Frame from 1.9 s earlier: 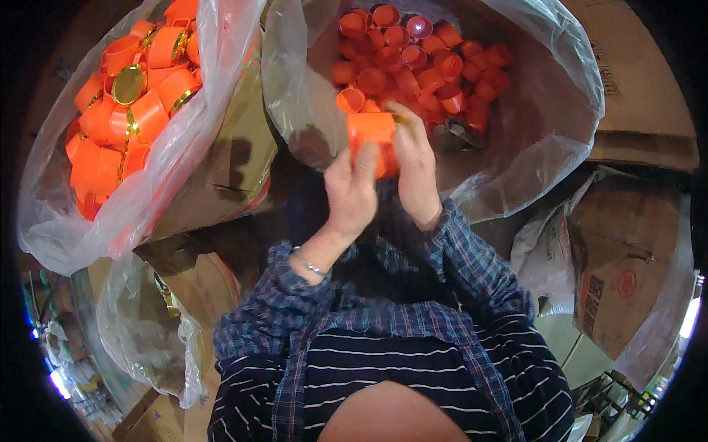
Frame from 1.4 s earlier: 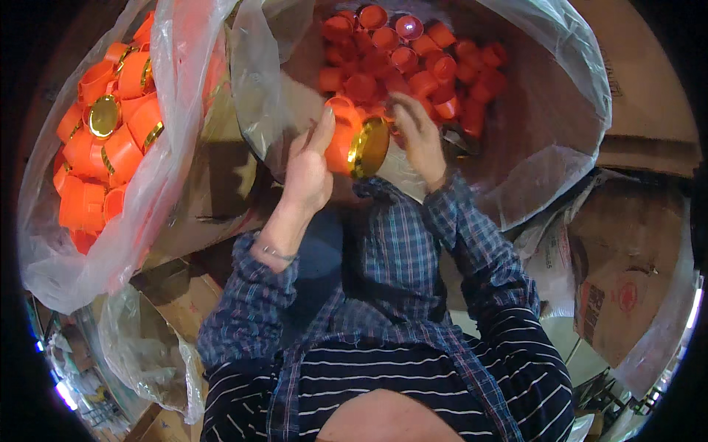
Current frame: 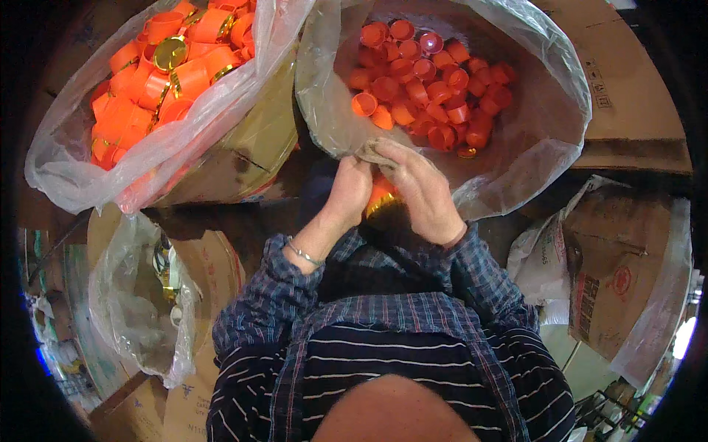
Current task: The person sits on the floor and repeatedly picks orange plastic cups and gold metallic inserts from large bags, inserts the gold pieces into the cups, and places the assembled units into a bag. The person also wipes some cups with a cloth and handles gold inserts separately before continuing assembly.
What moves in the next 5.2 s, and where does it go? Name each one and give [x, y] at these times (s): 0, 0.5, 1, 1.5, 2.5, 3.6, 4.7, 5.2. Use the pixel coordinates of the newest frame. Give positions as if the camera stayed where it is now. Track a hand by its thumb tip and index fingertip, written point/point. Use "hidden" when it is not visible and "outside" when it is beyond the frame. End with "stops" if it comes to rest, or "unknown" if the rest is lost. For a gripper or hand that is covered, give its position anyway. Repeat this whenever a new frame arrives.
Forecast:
orange plastic cup: [381, 194] [148, 45] hidden hidden hidden hidden hidden hidden
gold metallic insert: [383, 204] [160, 56] hidden hidden hidden hidden hidden hidden
orange plastic cup: hidden hidden hidden [388, 147] [398, 177] [354, 155] [378, 156] [378, 162]
gold metallic insert: hidden hidden hidden hidden [420, 191] [379, 147] [402, 145] [397, 155]
beige wiping cloth: [374, 152] [482, 154] [433, 147] stops
left hand: [378, 151]/[393, 155] [124, 34]/[123, 38] [394, 191]/[395, 179] [390, 181]/[391, 166] [397, 167]/[388, 177] [344, 133]/[365, 130] [356, 132]/[380, 133] [355, 133]/[381, 132]
right hand: [398, 173]/[380, 152] [498, 130]/[492, 130] [410, 116]/[425, 116] [395, 141]/[405, 135] [431, 175]/[422, 167] [371, 153]/[383, 116] [397, 150]/[400, 127] [400, 153]/[408, 130]

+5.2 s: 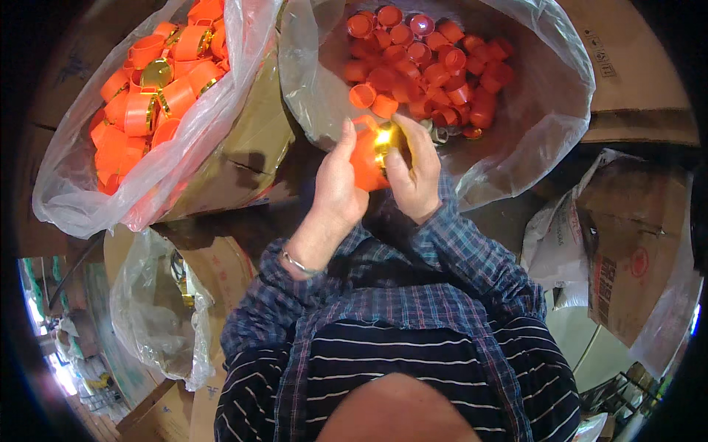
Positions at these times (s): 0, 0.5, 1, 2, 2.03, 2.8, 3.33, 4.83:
orange plastic cup: [368, 156] [368, 153] [292, 77] [110, 156] [108, 156] [190, 148] [325, 152] hidden
gold metallic insert: [387, 147] [388, 142] [328, 73] hidden hidden hidden [371, 155] hidden
beige wiping cloth: [442, 135] [442, 135] [442, 135] [458, 130] [464, 128] [321, 109] [390, 127] [459, 152]
left hand: [341, 129]/[369, 125] [353, 138]/[374, 130] [264, 71]/[279, 66] [101, 178]/[94, 170] [97, 171]/[91, 166] [329, 162]/[331, 139] [295, 198]/[286, 176] [398, 150]/[386, 101]
right hand: [390, 145]/[396, 119] [384, 146]/[385, 117] [414, 103]/[409, 79] [464, 146]/[463, 135] [469, 145]/[467, 132] [352, 148]/[340, 130] [406, 123]/[404, 110] [461, 122]/[452, 114]

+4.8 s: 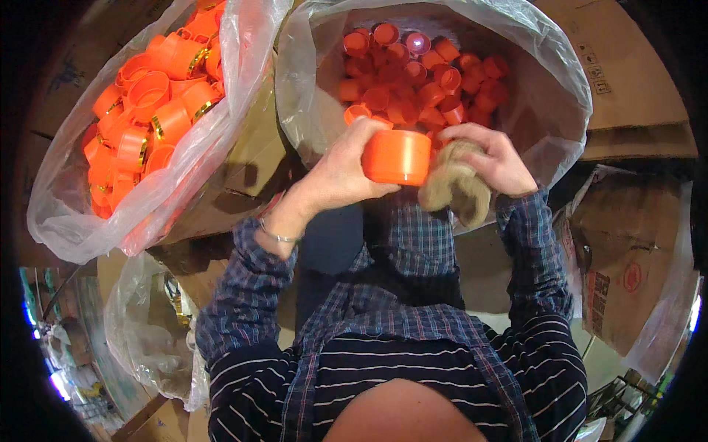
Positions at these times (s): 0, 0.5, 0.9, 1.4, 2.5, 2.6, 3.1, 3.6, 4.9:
beige wiping cloth: [456, 182] [415, 144] [418, 148] [465, 179] [460, 146] [460, 150] [453, 178] [458, 178] [413, 154]
orange plastic cup: [396, 158] [385, 188] [384, 188] [322, 172] [374, 194] [374, 194] [374, 194] [374, 194] [353, 105]
orange plastic cup: hidden hidden hidden hidden [403, 132] [393, 141] [381, 187] [357, 175] [377, 134]
left hand: [396, 182]/[384, 132] [392, 208]/[372, 181] [391, 207]/[368, 181] [345, 195]/[308, 176] [390, 168]/[394, 137] [391, 179]/[387, 144] [376, 231]/[361, 202] [336, 195]/[342, 179] [351, 94]/[353, 97]
right hand: [459, 154]/[450, 144] [409, 166]/[414, 151] [404, 169]/[408, 153] [470, 152]/[467, 155] [414, 169]/[415, 156] [436, 169]/[436, 156] [455, 201]/[445, 164] [489, 123]/[471, 128] [448, 163]/[453, 155]

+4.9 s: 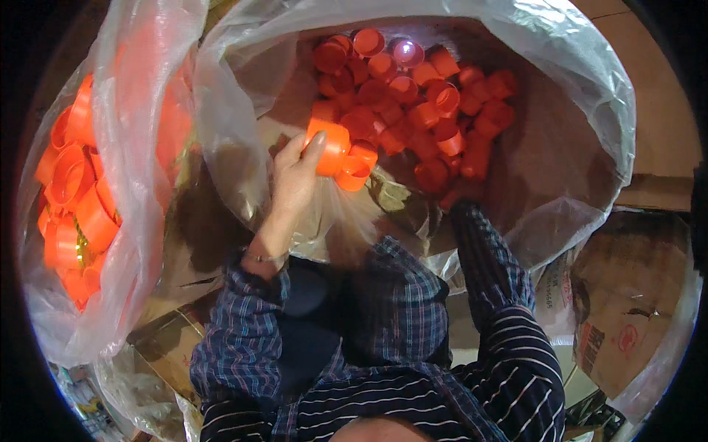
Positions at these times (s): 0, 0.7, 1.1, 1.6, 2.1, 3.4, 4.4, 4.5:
orange plastic cup: [326, 147] [364, 337] [367, 312] [359, 317] [355, 305] [352, 289] [358, 282] [347, 288]
gold metallic insert: hidden [391, 375] [388, 362] [385, 347] [380, 328] [377, 311] [381, 313] [367, 322]
left hand: [321, 140]/[324, 140] [341, 334]/[371, 318] [381, 352]/[385, 328] [337, 307]/[372, 295] [327, 291]/[362, 276] [321, 300]/[354, 281] [314, 290]/[349, 265] [301, 294]/[340, 271]
right hand: [439, 195]/[445, 183] [365, 388]/[382, 364] [398, 317]/[382, 291] [368, 365]/[388, 341] [361, 344]/[373, 324] [364, 322]/[375, 286] [363, 320]/[379, 284] [350, 331]/[361, 301]

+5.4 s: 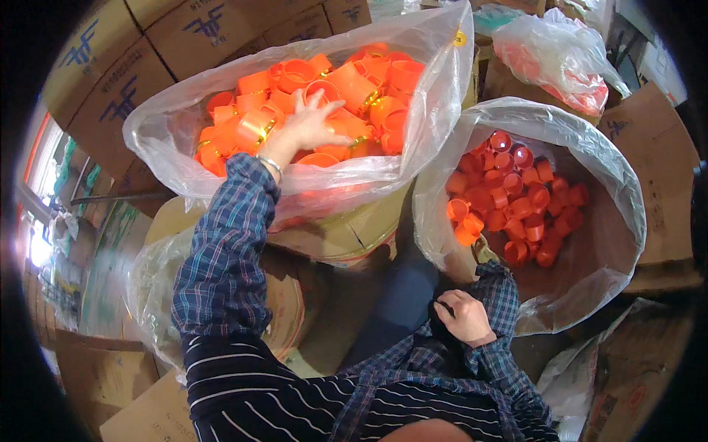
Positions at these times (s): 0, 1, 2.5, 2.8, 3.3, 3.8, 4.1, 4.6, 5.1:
beige wiping cloth: [483, 252] [483, 252] [512, 306] [512, 310] [507, 320] [501, 325] [529, 321] [542, 288] [528, 240]
plastic-lined drum of orange cups: [529, 213] [529, 213] [529, 213] [529, 213] [529, 213] [524, 224] [528, 192] [532, 168] [537, 179]
left hand: [344, 147]/[338, 103] [287, 73]/[276, 65] [440, 304]/[439, 301] [439, 265]/[438, 257] [423, 206]/[420, 204] [416, 207]/[412, 209] [426, 173]/[419, 181] [445, 174]/[429, 152] [432, 278]/[428, 281]
right hand: [439, 306]/[442, 302] [508, 257]/[505, 257] [515, 311]/[512, 318] [515, 316]/[509, 321] [512, 335]/[513, 337] [511, 330]/[511, 333] [541, 328]/[536, 335] [567, 283]/[560, 299] [592, 385]/[581, 394]

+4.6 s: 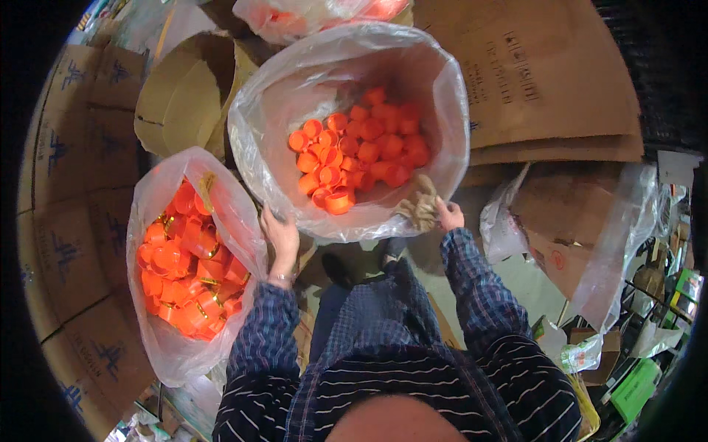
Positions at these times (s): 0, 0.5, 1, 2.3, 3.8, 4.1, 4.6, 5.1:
beige wiping cloth: [420, 204] [391, 169] [391, 169] [391, 169] [391, 169] [391, 169] [391, 169] hidden
handful of gold metallic inserts: hidden hidden hidden [557, 240] [638, 266] [656, 199] [492, 161] hidden
left hand: [288, 214]/[267, 204] [337, 268]/[337, 267] [488, 138]/[484, 135] [568, 218]/[559, 202] [646, 269]/[643, 259] [653, 199]/[651, 174] [343, 152]/[340, 154] [658, 252]/[655, 244]
right hand: [437, 199]/[442, 203] [489, 281]/[489, 280] [596, 297]/[589, 290] [561, 256]/[545, 256] [640, 269]/[633, 257] [645, 197]/[634, 176] [538, 215]/[523, 219] [608, 250]/[600, 247]

